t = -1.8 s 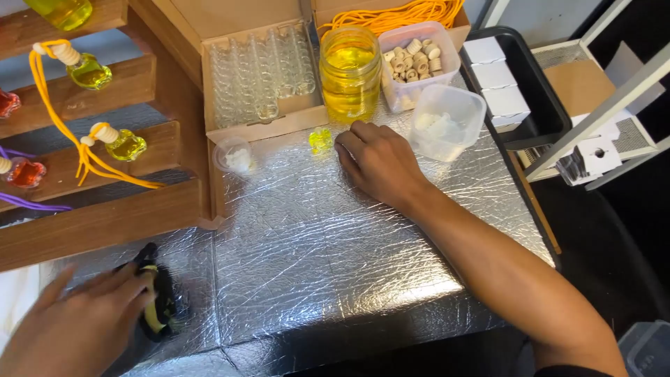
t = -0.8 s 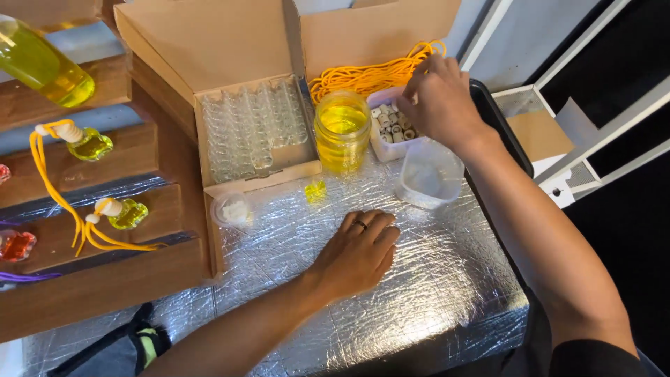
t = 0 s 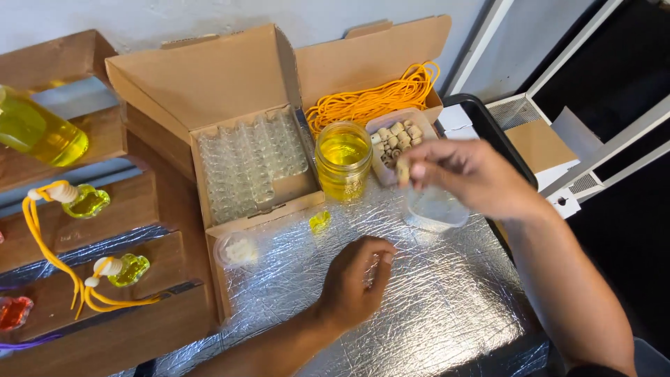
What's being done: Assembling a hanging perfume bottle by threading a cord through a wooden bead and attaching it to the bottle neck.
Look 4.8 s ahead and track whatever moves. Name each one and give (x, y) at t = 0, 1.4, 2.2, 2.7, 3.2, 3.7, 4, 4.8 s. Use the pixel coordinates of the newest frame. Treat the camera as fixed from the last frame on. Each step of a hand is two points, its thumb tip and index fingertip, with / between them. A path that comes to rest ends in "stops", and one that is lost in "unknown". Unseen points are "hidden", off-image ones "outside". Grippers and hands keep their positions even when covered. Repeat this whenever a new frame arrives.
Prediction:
ribbed wooden bead cap: (403, 171) (366, 238) (365, 239) (374, 241) (382, 243) (385, 248) (386, 248) (369, 236)
left hand: (387, 259)/(393, 252) (358, 237)/(367, 238) (359, 236)/(368, 239) (360, 240)/(364, 235) (387, 252)/(380, 239) (390, 260)/(382, 245) (391, 260)/(382, 245) (374, 244)/(370, 234)
right hand: (416, 176)/(398, 167) (359, 253)/(359, 234) (366, 251)/(363, 228) (377, 240)/(353, 242) (439, 165)/(409, 161) (366, 109)/(358, 99) (365, 95)/(354, 94) (415, 257)/(395, 248)

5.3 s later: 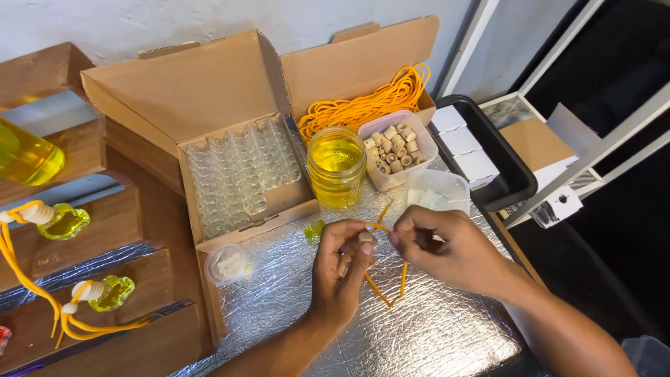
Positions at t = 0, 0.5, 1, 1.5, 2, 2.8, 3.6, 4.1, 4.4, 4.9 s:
ribbed wooden bead cap: (365, 239) (373, 242) (365, 245) (338, 272) (333, 271) (337, 272) (335, 267) (339, 271) (340, 271) (344, 275)
single orange cord: (394, 302) (400, 307) (400, 309) (393, 318) (386, 317) (368, 328) (360, 329) (365, 327) stops
left hand: (366, 248)/(364, 230) (376, 249)/(381, 237) (365, 253)/(371, 239) (342, 287)/(348, 263) (336, 282)/(343, 268) (340, 282)/(343, 264) (334, 274)/(340, 259) (340, 282)/(342, 264) (343, 284)/(342, 264) (345, 286)/(343, 266)
right hand: (392, 243)/(399, 251) (388, 265)/(394, 264) (374, 261)/(380, 258) (365, 280)/(361, 272) (352, 288)/(347, 266) (358, 257)/(353, 251) (352, 275)/(343, 267) (352, 272)/(344, 266) (354, 273)/(349, 269) (355, 277)/(349, 268)

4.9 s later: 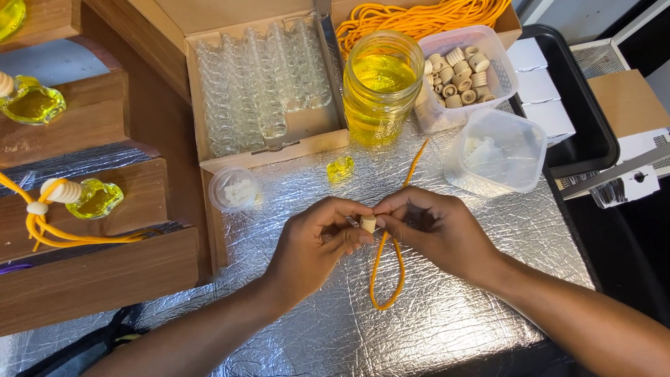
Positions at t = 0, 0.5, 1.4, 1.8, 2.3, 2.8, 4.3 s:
single orange cord: (387, 289) (390, 298) (389, 300) (389, 298) (389, 292) (391, 291) (402, 288)
left hand: (368, 236)/(369, 214) (379, 250)/(371, 229) (374, 246)/(371, 225) (372, 246)/(371, 224) (368, 239)/(367, 215) (366, 233)/(366, 212) (352, 225)/(355, 226)

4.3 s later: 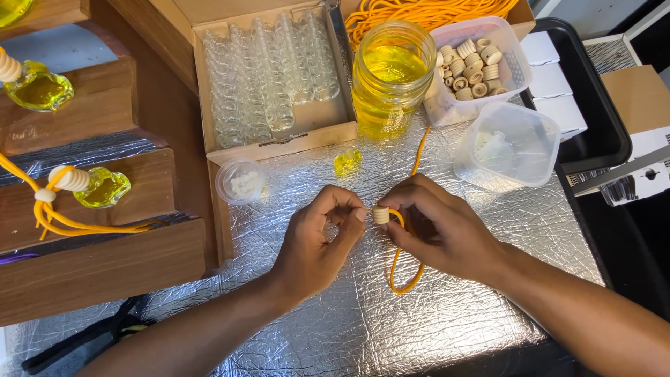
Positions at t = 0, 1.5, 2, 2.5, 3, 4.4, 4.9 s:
ribbed wooden bead cap: (381, 215) (387, 213) (383, 217) (390, 206) (393, 200) (389, 208) (394, 198)
single orange cord: (410, 281) (410, 224) (410, 229) (412, 217) (413, 209) (411, 215) (413, 206)
left hand: (361, 217)/(364, 218) (361, 220)/(376, 204) (368, 218)/(375, 212) (365, 219)/(377, 201) (365, 228)/(380, 197) (374, 224)/(380, 204) (373, 227)/(382, 196)
right hand: (387, 225)/(385, 207) (387, 219)/(387, 202) (384, 225)/(384, 209) (389, 215)/(389, 197) (398, 210)/(393, 191) (389, 215)/(381, 197) (397, 208)/(393, 190)

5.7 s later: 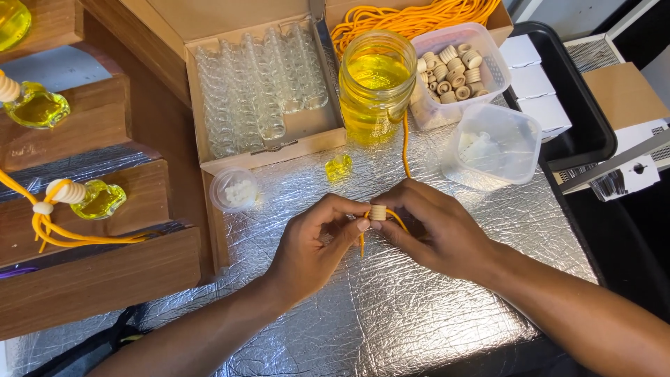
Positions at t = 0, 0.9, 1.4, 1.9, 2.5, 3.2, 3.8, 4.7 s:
ribbed wooden bead cap: (378, 213) (392, 195) (382, 213) (391, 197) (381, 210) (371, 234) (371, 229) (387, 180)
single orange cord: (400, 221) (412, 205) (401, 218) (410, 203) (401, 212) (358, 258) (352, 244) (387, 241)
left hand: (361, 230)/(369, 211) (367, 236)/(379, 202) (363, 229)/(371, 215) (363, 236)/(378, 197) (362, 232)/(370, 207) (360, 229)/(378, 199) (363, 226)/(377, 195) (380, 373)/outside
right hand: (379, 225)/(375, 213) (393, 205)/(389, 188) (380, 221)/(374, 207) (391, 207)/(389, 189) (382, 216)/(376, 197) (371, 238)/(364, 221) (375, 236)/(365, 217) (395, 188)/(384, 170)

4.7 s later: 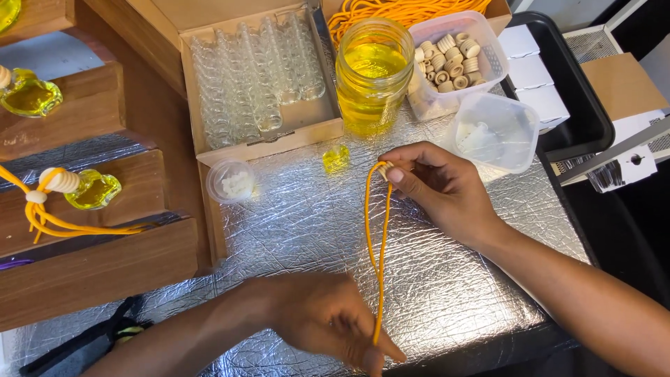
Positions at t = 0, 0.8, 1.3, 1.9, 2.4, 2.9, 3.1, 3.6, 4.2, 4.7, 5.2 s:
ribbed wooden bead cap: (385, 170) (372, 197) (375, 199) (382, 189) (387, 180) (385, 184) (387, 181) (372, 219) (377, 209) (381, 194) (379, 195)
single orange cord: (385, 230) (401, 234) (407, 236) (409, 227) (412, 222) (413, 223) (409, 218) (400, 239) (386, 235) (397, 220) (399, 220)
left hand: (378, 360)/(377, 374) (357, 208)/(359, 194) (361, 214)/(367, 198) (360, 215)/(370, 196) (361, 216)/(370, 197) (365, 231)/(378, 215) (367, 236)/(381, 227) (346, 207)/(359, 192) (378, 236)/(399, 222) (382, 249)/(407, 241) (378, 249)/(415, 233)
right hand: (393, 178)/(382, 160) (376, 199)/(368, 181) (378, 204)/(371, 188) (385, 192)/(380, 180) (392, 183)/(386, 169) (388, 186)/(383, 174) (391, 183)/(385, 171) (374, 224)/(366, 206) (383, 210)/(372, 195) (385, 196)/(376, 181) (386, 197)/(374, 182)

